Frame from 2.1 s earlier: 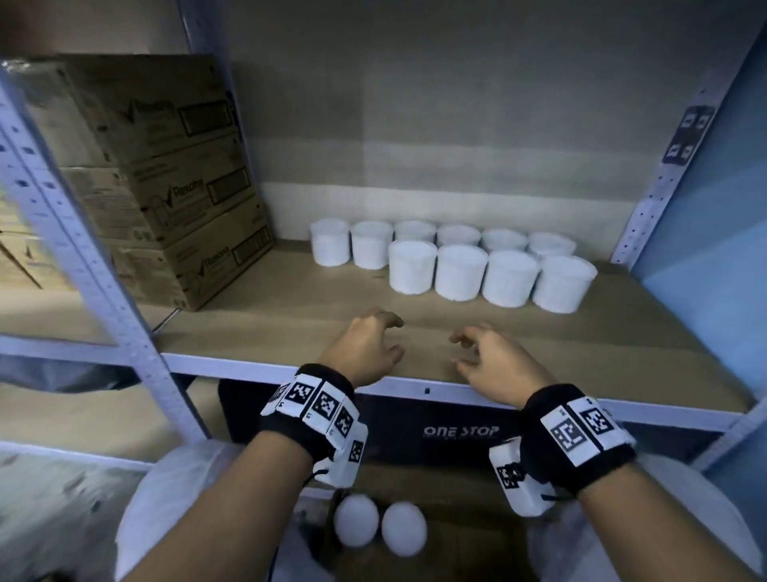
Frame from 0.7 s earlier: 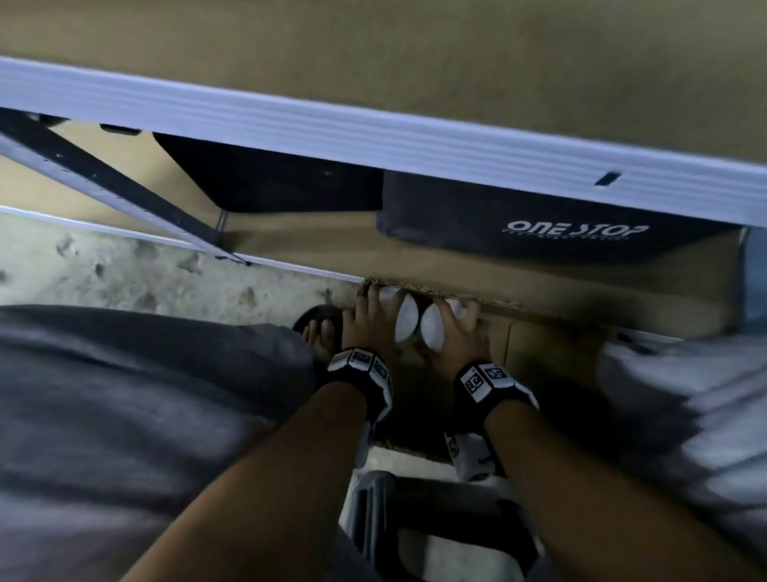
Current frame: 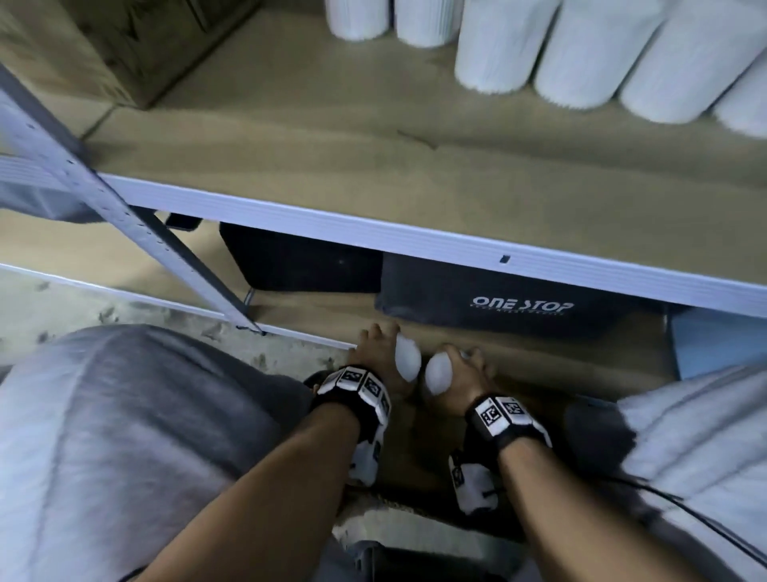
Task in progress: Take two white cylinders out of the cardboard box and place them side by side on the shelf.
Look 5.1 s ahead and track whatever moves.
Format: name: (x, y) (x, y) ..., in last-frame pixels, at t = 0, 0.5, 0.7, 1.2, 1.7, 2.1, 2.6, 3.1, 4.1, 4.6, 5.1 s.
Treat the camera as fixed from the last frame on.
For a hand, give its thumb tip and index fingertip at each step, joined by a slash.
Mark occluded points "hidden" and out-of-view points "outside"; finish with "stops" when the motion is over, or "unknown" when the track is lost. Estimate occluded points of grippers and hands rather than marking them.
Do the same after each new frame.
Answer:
white cylinder tub with label: (401, 359) (376, 327) (359, 320) (314, 145) (325, 148) (322, 107) (328, 23) outside outside stops
white cylinder tub with label: (441, 373) (447, 365) (451, 350) (473, 161) (464, 158) (427, 115) (405, 35) (410, 13) (421, 20) stops
white cylinder tub with label: (747, 101) (747, 101) (747, 101) (747, 101) (747, 101) (747, 101) (747, 101) (747, 101) (747, 101) (764, 90) outside
left hand: (411, 384)/(395, 325) (387, 352)/(383, 264) (372, 339)/(378, 227) (344, 174)/(332, 53) (343, 159)/(336, 93) (317, 110)/(328, 84) (327, 28)/(330, 7) (334, 13)/outside outside (761, 22)/outside (754, 27)/outside
right hand: (422, 393)/(436, 349) (434, 387)/(427, 314) (437, 382)/(426, 285) (443, 206)/(452, 109) (479, 158)/(467, 114) (448, 113)/(428, 98) (419, 24)/(405, 22) (411, 26)/outside outside outside outside

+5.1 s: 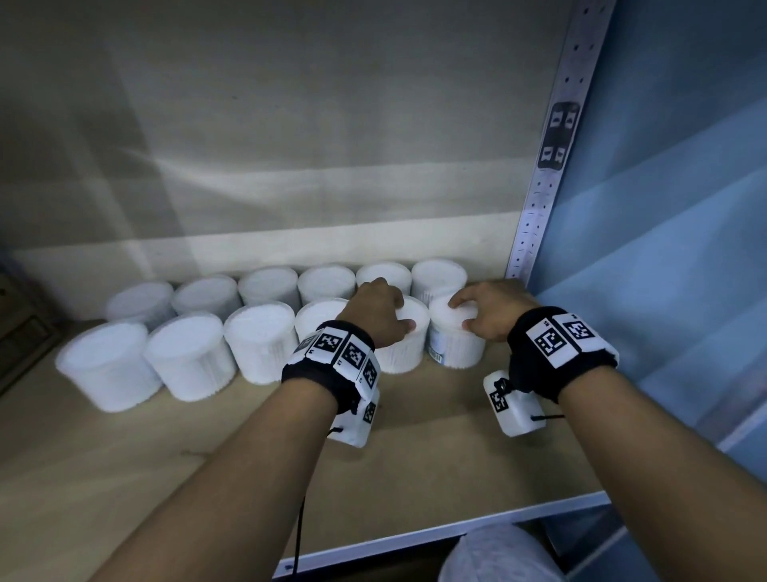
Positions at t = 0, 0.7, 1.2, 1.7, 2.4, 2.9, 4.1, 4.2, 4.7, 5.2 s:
right hand: (465, 320)/(452, 299) (442, 317)/(460, 299) (463, 305)/(456, 293) (445, 313)/(461, 294) (440, 313)/(462, 299) (454, 318)/(456, 294) stops

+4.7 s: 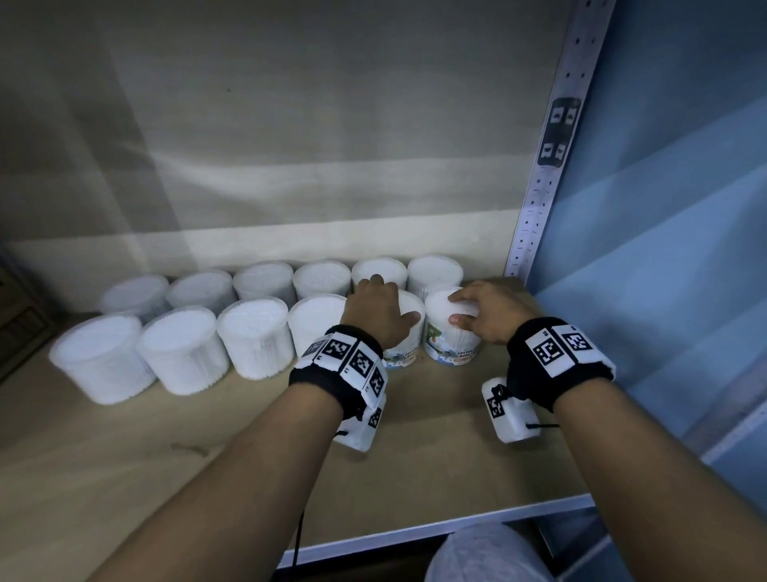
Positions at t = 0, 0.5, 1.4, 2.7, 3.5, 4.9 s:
white cylinder tub with label: (315, 320) (315, 320) (315, 320) (315, 337) stops
white cylinder tub with label: (399, 331) (396, 331) (433, 421) (429, 449) stops
white cylinder tub with label: (452, 328) (452, 328) (507, 414) hidden (534, 387) (534, 387)
left hand: (416, 312)/(391, 294) (403, 319)/(402, 290) (449, 416)/(446, 373) (271, 312)/(267, 300) (276, 319)/(269, 296) (276, 320)/(271, 298)
right hand: (449, 317)/(452, 295) (450, 318)/(452, 294) (506, 412)/(497, 376) (295, 309)/(322, 290) (303, 327)/(320, 296) (325, 312)/(302, 295)

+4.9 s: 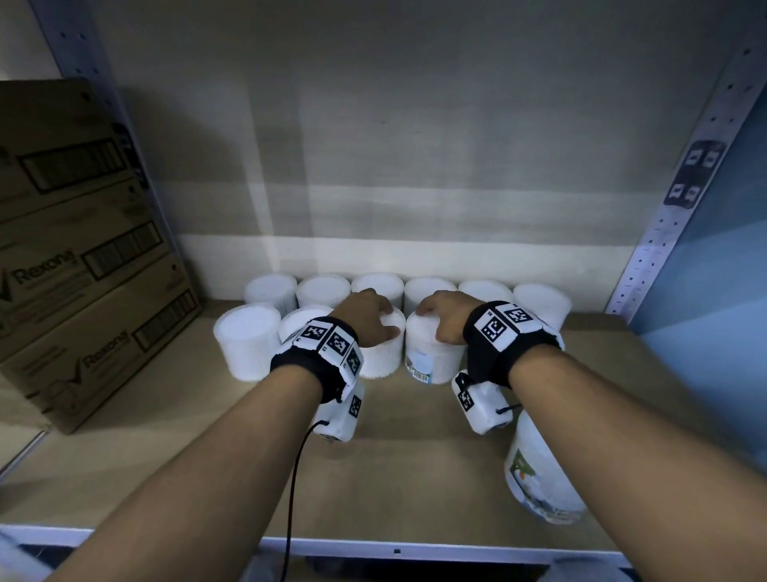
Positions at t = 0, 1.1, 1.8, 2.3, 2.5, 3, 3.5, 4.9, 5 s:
left hand: (397, 327)/(389, 306) (396, 328)/(387, 305) (397, 328)/(388, 305) (397, 329)/(389, 305) (394, 330)/(392, 306) (381, 305)/(379, 286) (379, 329)/(382, 303) (392, 325)/(377, 306) (389, 325)/(383, 303)
right hand: (446, 326)/(419, 307) (419, 319)/(437, 304) (431, 336)/(426, 306) (438, 336)/(422, 308) stops

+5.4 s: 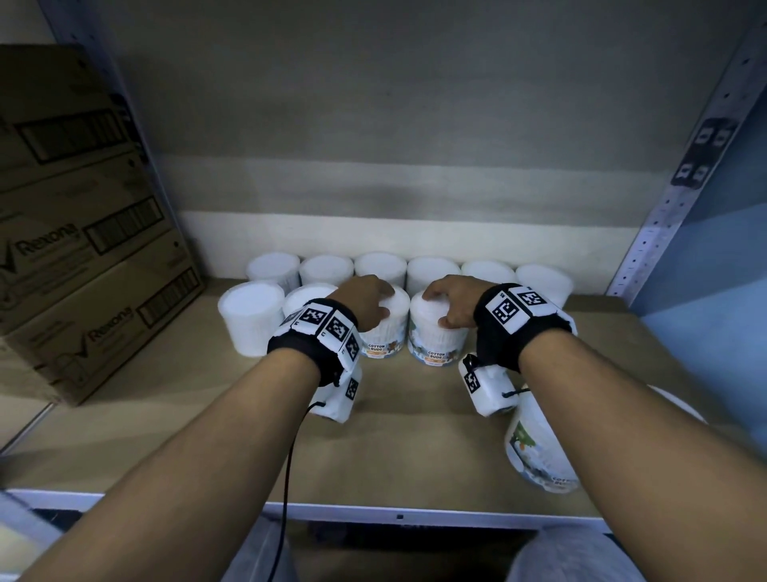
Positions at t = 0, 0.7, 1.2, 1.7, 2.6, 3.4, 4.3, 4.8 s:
white cylinder tub with label: (306, 302) (306, 302) (306, 302) (306, 302) (305, 322) (310, 325) stops
white cylinder tub with label: (383, 323) (372, 403) (385, 437) stops
white cylinder tub with label: (437, 328) (446, 415) (466, 451) (431, 467) stops
left hand: (387, 310)/(388, 285) (385, 389)/(390, 350) (401, 426)/(407, 383) (373, 356)/(393, 333) (261, 303)/(253, 284) (262, 302)/(257, 284) stops
right hand: (440, 320)/(427, 290) (449, 404)/(424, 361) (472, 439)/(442, 390) (434, 388)/(421, 356) (286, 322)/(306, 296) (329, 307)/(302, 294) (302, 318)/(314, 286) (322, 314)/(304, 292)

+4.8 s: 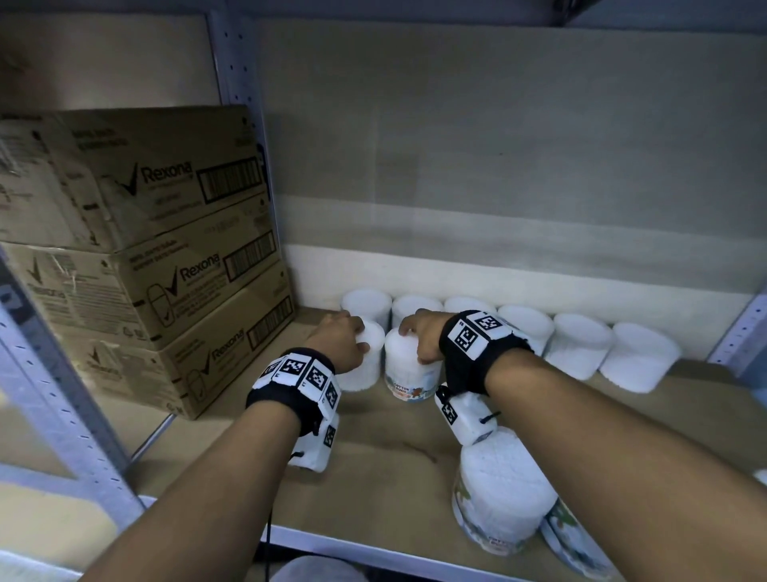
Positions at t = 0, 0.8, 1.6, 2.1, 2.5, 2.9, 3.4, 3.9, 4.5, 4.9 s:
white cylinder tub with label: (360, 355) (361, 357) (358, 357) (358, 358) (360, 357) (358, 358) (358, 357) (358, 358) (350, 384) (333, 440)
white cylinder tub with label: (411, 365) (411, 365) (412, 364) (412, 365) (413, 364) (412, 365) (412, 365) (411, 365) (412, 394) (408, 454)
left hand: (365, 341)/(359, 321) (376, 341)/(354, 326) (362, 348)/(352, 332) (352, 347)/(363, 327) (370, 343)/(353, 326) (339, 346)/(360, 324) (368, 345)/(357, 322) (371, 341)/(353, 322) (369, 363)/(348, 340) (352, 412)/(332, 382)
right hand: (425, 356)/(402, 331) (425, 352)/(401, 333) (425, 358)/(401, 337) (423, 349)/(403, 331) (419, 358)/(401, 336) (423, 351)/(401, 329) (427, 359)/(401, 335) (425, 363)/(402, 339) (422, 388)/(398, 358) (430, 439)/(391, 405)

